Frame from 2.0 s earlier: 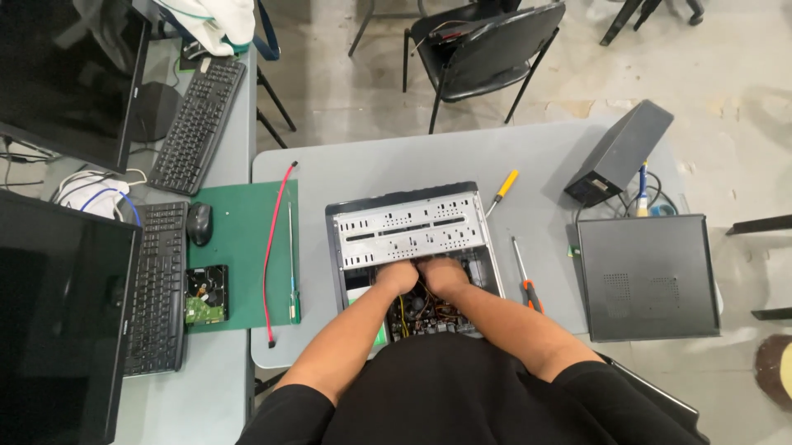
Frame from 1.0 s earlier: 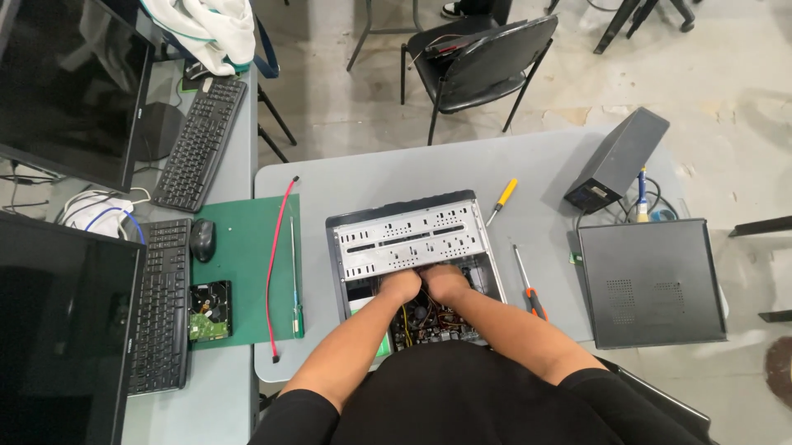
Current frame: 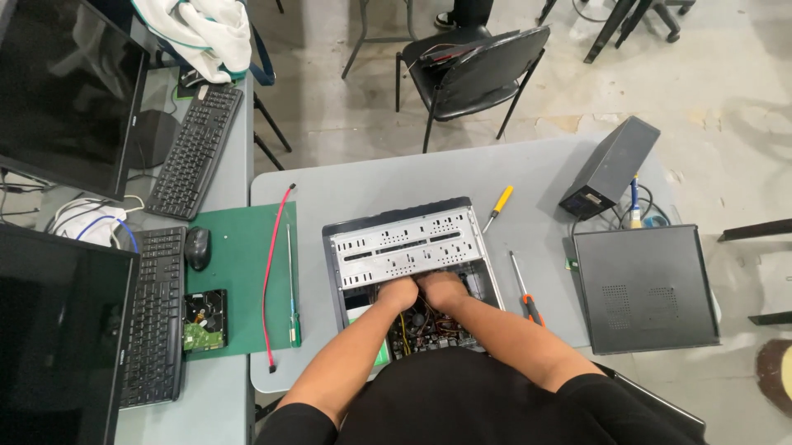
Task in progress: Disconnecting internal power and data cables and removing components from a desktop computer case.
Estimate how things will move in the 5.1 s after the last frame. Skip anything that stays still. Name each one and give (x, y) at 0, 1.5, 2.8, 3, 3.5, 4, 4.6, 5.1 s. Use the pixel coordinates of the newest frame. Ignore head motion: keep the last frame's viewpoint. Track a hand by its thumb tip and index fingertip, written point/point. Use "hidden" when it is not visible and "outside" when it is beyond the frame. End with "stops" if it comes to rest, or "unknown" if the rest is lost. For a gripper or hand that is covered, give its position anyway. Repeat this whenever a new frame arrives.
left hand: (416, 276)/(411, 275) (412, 277)/(409, 280) (412, 281)/(410, 286) (412, 281)/(411, 286) (412, 280)/(411, 287) (412, 278)/(405, 275) (396, 300)/(391, 307) (409, 310)/(406, 309)
right hand: (426, 286)/(423, 290) (423, 290)/(422, 291) (425, 292)/(419, 291) (425, 292)/(420, 292) (425, 292)/(416, 290) (424, 285)/(425, 282) (427, 299)/(429, 296) (433, 304)/(434, 299)

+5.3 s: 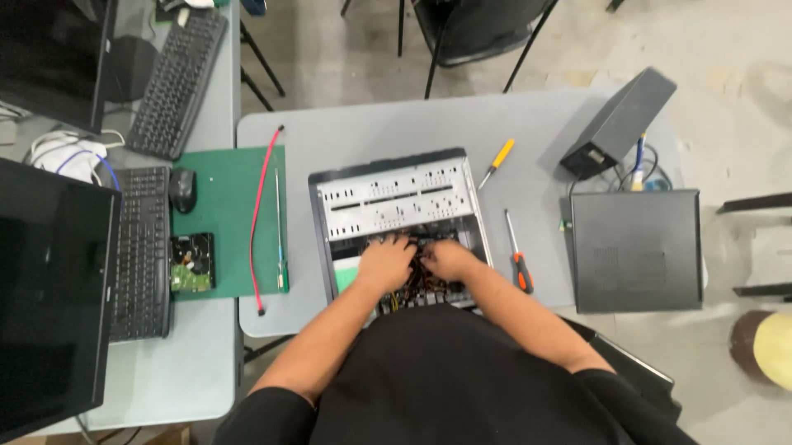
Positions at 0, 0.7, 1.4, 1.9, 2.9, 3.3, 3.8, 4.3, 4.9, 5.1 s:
bundle of yellow, red and black power cables: (418, 267) (419, 262) (411, 252) (411, 253) (407, 255) (408, 251) (407, 252) (405, 252) (401, 251) (400, 249)
left hand: (412, 269)/(410, 250) (409, 272)/(411, 255) (406, 266)/(404, 269) (418, 277)/(413, 277) (380, 293)/(382, 292) (392, 298)/(393, 300) (399, 287)/(396, 292) (393, 290)/(388, 293) (397, 294)/(385, 281) (380, 295)/(382, 288)

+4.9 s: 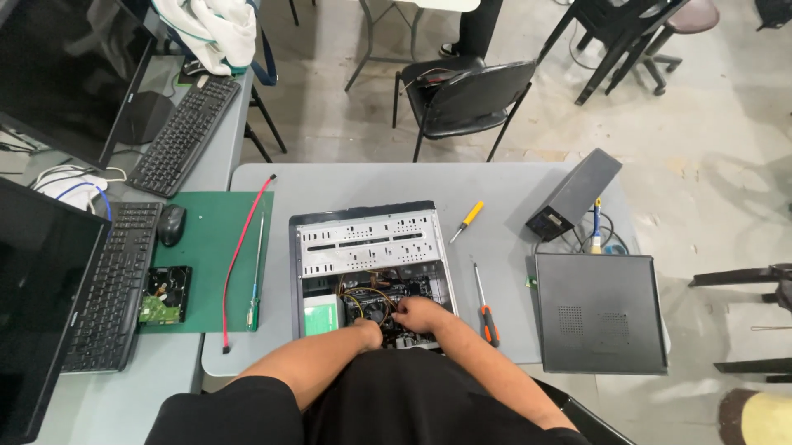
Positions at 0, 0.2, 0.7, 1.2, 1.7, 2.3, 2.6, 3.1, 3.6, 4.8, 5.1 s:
left hand: (373, 347)/(362, 333) (355, 348)/(358, 340) (355, 349)/(358, 344) (357, 340)/(357, 334) (357, 345)/(353, 339) (359, 339)/(351, 335) (361, 339)/(355, 336) (358, 333)/(356, 337) (359, 335)/(357, 338) (384, 335)/(376, 342) (394, 323)/(383, 331)

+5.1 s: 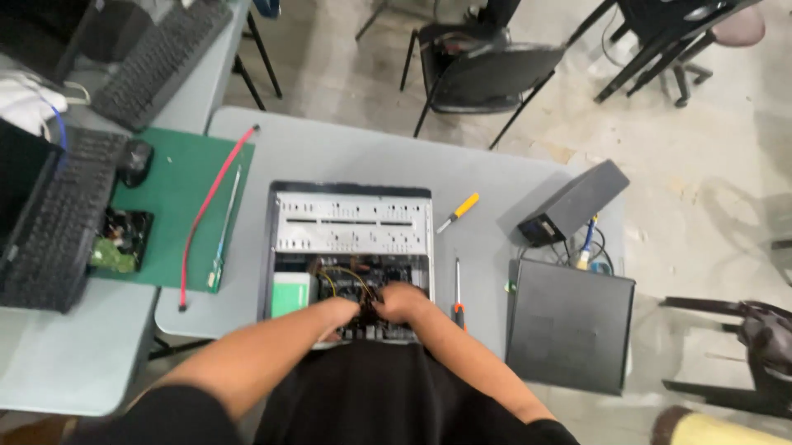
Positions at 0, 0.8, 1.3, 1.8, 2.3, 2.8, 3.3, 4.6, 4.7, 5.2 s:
open desktop computer case: (349, 263) (352, 267) (351, 275) (342, 282) (344, 284) (347, 275) stops
bundle of yellow, red and black power cables: (356, 284) (333, 291) (346, 290) (340, 291) (343, 294) (344, 288) (345, 290) (336, 289) stops
left hand: (363, 312)/(352, 316) (277, 295)/(263, 278) (274, 297)/(264, 282) (263, 300)/(256, 282) (260, 296)/(253, 284) (265, 299)/(255, 286) (264, 299)/(255, 287) (267, 297)/(257, 283) (268, 297)/(257, 283) (236, 325)/(252, 318)
right hand: (373, 303)/(384, 301) (333, 320)/(334, 316) (326, 324)/(332, 324) (315, 332)/(320, 330) (318, 324)/(322, 327) (318, 326)/(323, 331) (315, 331)/(321, 334) (332, 339)/(340, 332) (332, 338)/(340, 331) (334, 333)/(341, 324)

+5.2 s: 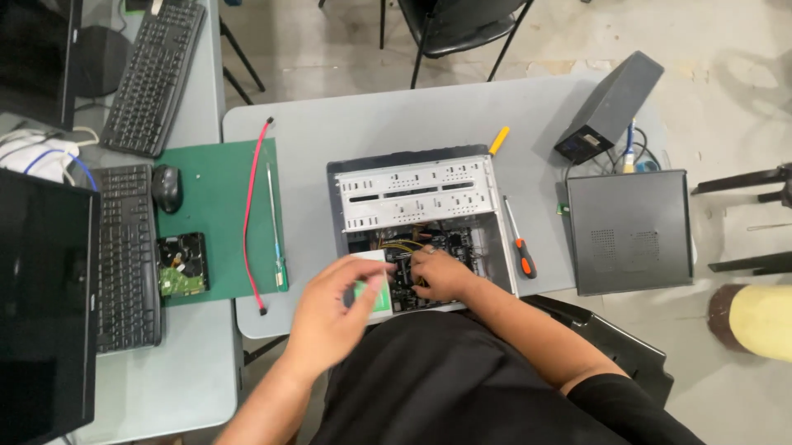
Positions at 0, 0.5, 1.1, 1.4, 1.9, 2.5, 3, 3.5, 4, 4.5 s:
left hand: (381, 283)/(389, 275) (511, 405)/(544, 403) (580, 400)/(600, 394) (591, 399)/(612, 391) (575, 362)/(599, 357) (398, 285)/(395, 282) (397, 284)/(390, 285) (407, 282)/(399, 281) (417, 271)/(406, 273) (415, 264)/(411, 264)
right hand: (416, 290)/(419, 281) (418, 289)/(424, 281) (419, 289)/(424, 281) (424, 285)/(428, 276) (417, 273)/(420, 263) (425, 262)/(421, 250) (412, 261)/(410, 255) (430, 280)/(431, 273) (409, 264)/(408, 259) (409, 223)/(398, 225)

